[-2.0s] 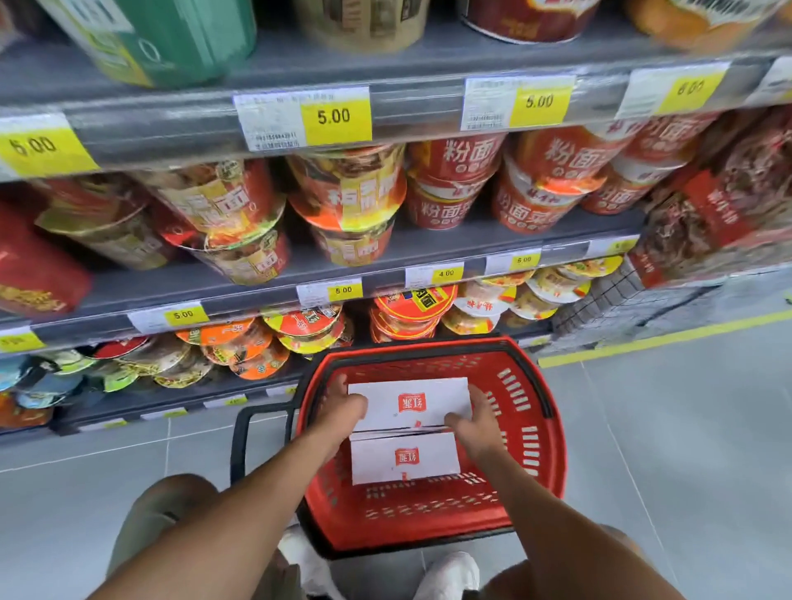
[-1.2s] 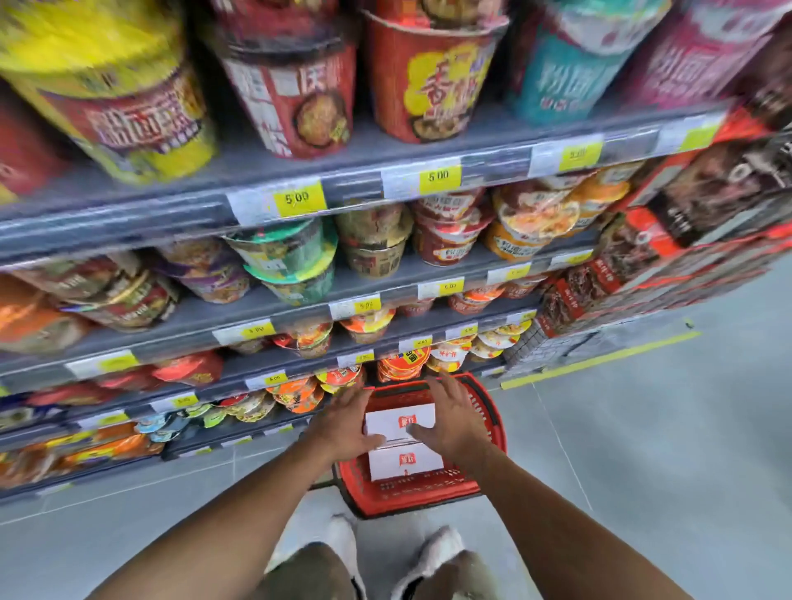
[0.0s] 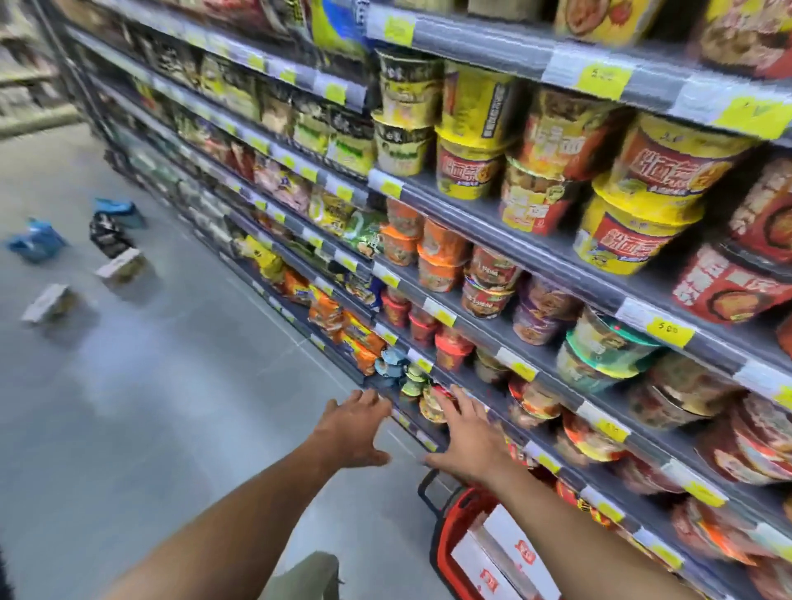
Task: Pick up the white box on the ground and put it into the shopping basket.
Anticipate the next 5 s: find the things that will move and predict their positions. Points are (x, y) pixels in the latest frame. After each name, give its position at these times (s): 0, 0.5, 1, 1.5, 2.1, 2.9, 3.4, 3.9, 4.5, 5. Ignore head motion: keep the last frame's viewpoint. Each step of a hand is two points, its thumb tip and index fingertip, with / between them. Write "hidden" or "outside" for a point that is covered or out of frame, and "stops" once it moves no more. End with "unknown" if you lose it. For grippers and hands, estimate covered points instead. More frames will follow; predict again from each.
left hand: (383, 457)/(379, 411) (201, 439)/(193, 384) (99, 387)/(79, 349) (43, 309)/(15, 289) outside outside outside outside (12, 309)/outside (10, 308)/outside
right hand: (412, 458)/(428, 384) (223, 425)/(243, 360) (124, 373)/(143, 319) (76, 289)/(88, 255) outside outside outside outside (29, 292)/(10, 292) (30, 294)/(14, 295)

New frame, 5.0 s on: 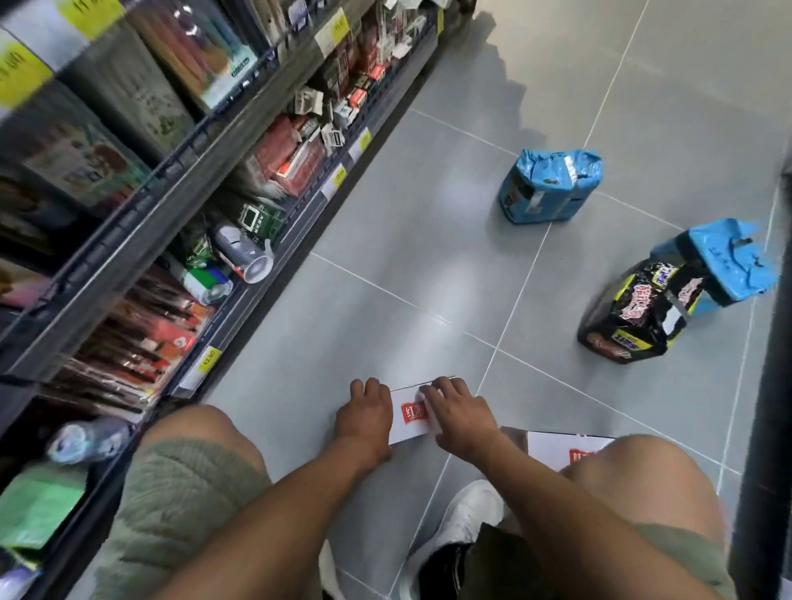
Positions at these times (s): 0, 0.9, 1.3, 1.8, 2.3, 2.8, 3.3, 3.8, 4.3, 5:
white box with red logo: (413, 412) (751, 389) outside hidden hidden hidden hidden hidden hidden hidden

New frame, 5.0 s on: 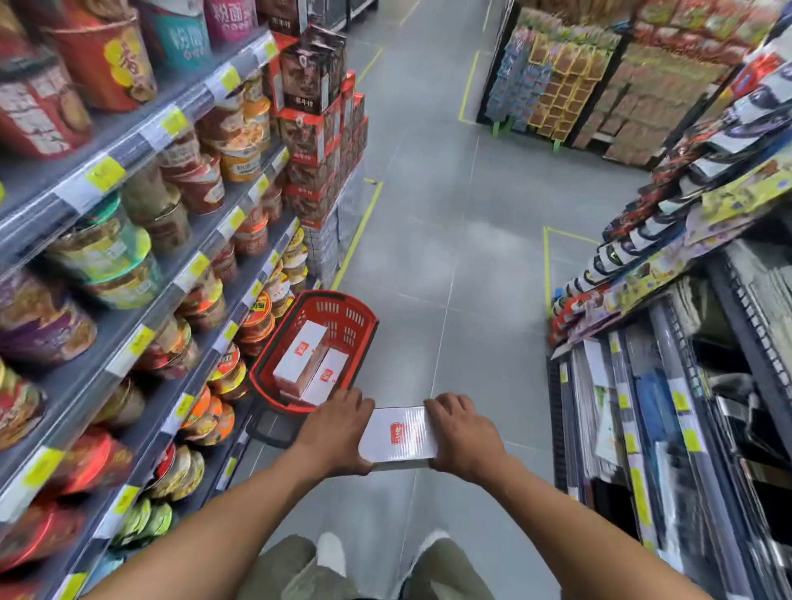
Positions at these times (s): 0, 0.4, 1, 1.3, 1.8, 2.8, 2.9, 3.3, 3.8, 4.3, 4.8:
white box with red logo: (398, 435) (404, 375) (355, 342) (344, 338) (341, 346) (330, 372) (330, 372) (330, 372) (330, 372) (330, 372) hidden
left hand: (377, 460)/(369, 405) (396, 378)/(377, 341) (352, 337)/(316, 315) (339, 335)/(305, 315) (334, 346)/(304, 330) (322, 345)/(293, 324) (320, 331)/(288, 311) (302, 290)/(256, 278) (287, 313)/(231, 324) (300, 445)/(245, 507) outside
right hand: (431, 454)/(430, 402) (443, 359)/(427, 325) (381, 303)/(348, 278) (365, 292)/(337, 272) (343, 307)/(334, 291) (326, 326)/(317, 310) (325, 316)/(313, 298) (305, 277)/(289, 251) (294, 293)/(252, 272) (300, 419)/(221, 427) outside

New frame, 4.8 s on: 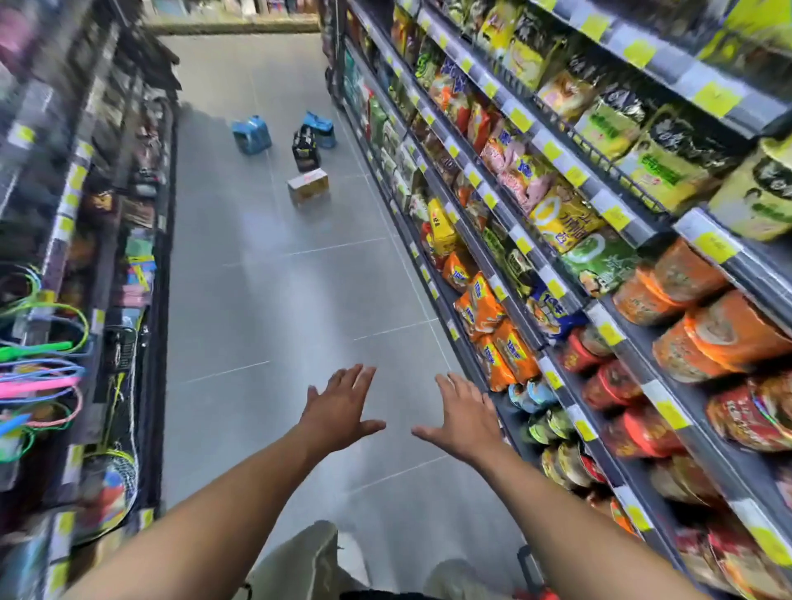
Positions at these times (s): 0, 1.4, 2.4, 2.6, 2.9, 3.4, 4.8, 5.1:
white box with red logo: (308, 187) (308, 187) (308, 187) (308, 187) (308, 187) (304, 186) (296, 175) (291, 134)
left hand: (380, 418)/(366, 362) (269, 172)/(250, 149) (268, 92)/(255, 77) (263, 85)/(250, 72) (256, 78)/(246, 71) (278, 127)/(272, 122) (282, 116)/(274, 108) (277, 58)/(269, 50)
right hand: (408, 421)/(435, 368) (311, 166)/(319, 148) (301, 91)/(307, 79) (295, 84)/(298, 71) (286, 76)/(286, 66) (302, 123)/(297, 116) (294, 115)/(288, 106) (288, 60)/(284, 51)

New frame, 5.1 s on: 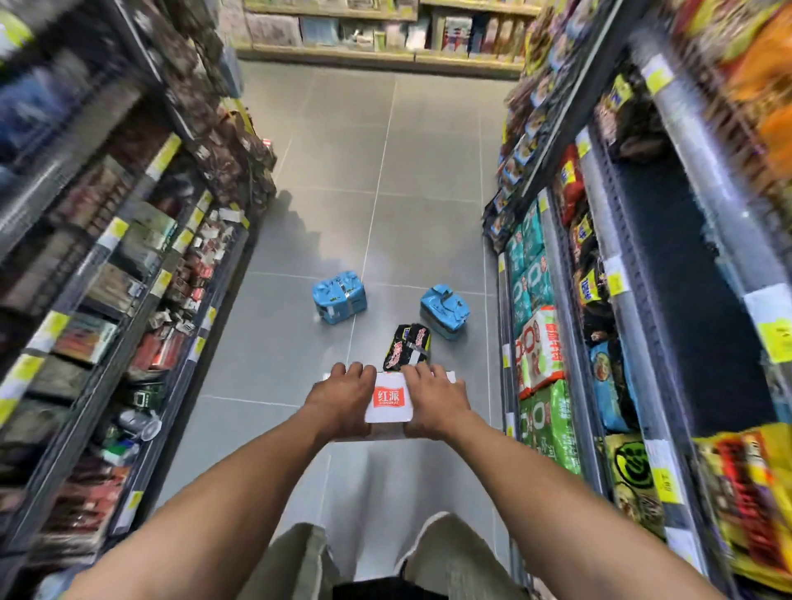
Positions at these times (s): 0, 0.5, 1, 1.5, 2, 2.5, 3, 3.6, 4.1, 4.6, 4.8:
white box with red logo: (389, 401) (452, 359) (549, 414) outside outside outside outside hidden hidden hidden hidden
left hand: (375, 430)/(368, 378) (458, 381)/(468, 318) (535, 408)/(592, 366) outside outside outside unknown
right hand: (404, 426)/(408, 375) (488, 391)/(505, 333) (550, 428)/(620, 414) outside outside outside unknown

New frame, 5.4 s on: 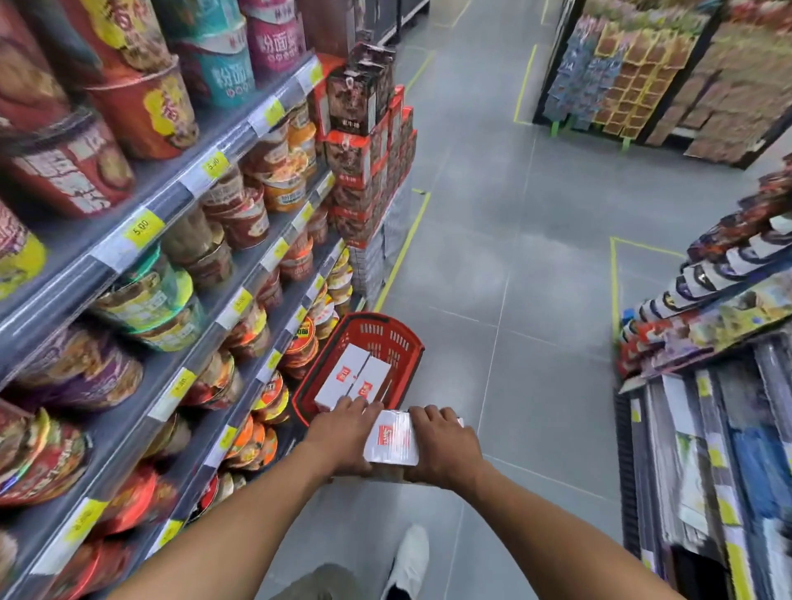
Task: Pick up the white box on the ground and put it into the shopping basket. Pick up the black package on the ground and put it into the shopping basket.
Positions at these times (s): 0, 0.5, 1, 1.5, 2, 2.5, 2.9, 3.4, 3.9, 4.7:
white box with red logo: (391, 440) (383, 380) (389, 356) (405, 354) (388, 349) stops
left hand: (377, 466)/(379, 403) (379, 374)/(375, 329) (369, 336)/(381, 302) (377, 316)/(385, 286) (370, 323)/(371, 303) (371, 325)/(365, 319) (370, 333)/(363, 325) (376, 305)/(367, 288) (351, 303)/(335, 275) (261, 448)/(197, 431)
right hand: (394, 468)/(410, 412) (372, 375)/(398, 342) (383, 328)/(396, 309) (429, 308)/(421, 322) (404, 320)/(407, 319) (383, 327)/(387, 330) (388, 330)/(392, 327) (382, 299)/(396, 283) (372, 297)/(383, 260) (294, 399)/(249, 348)

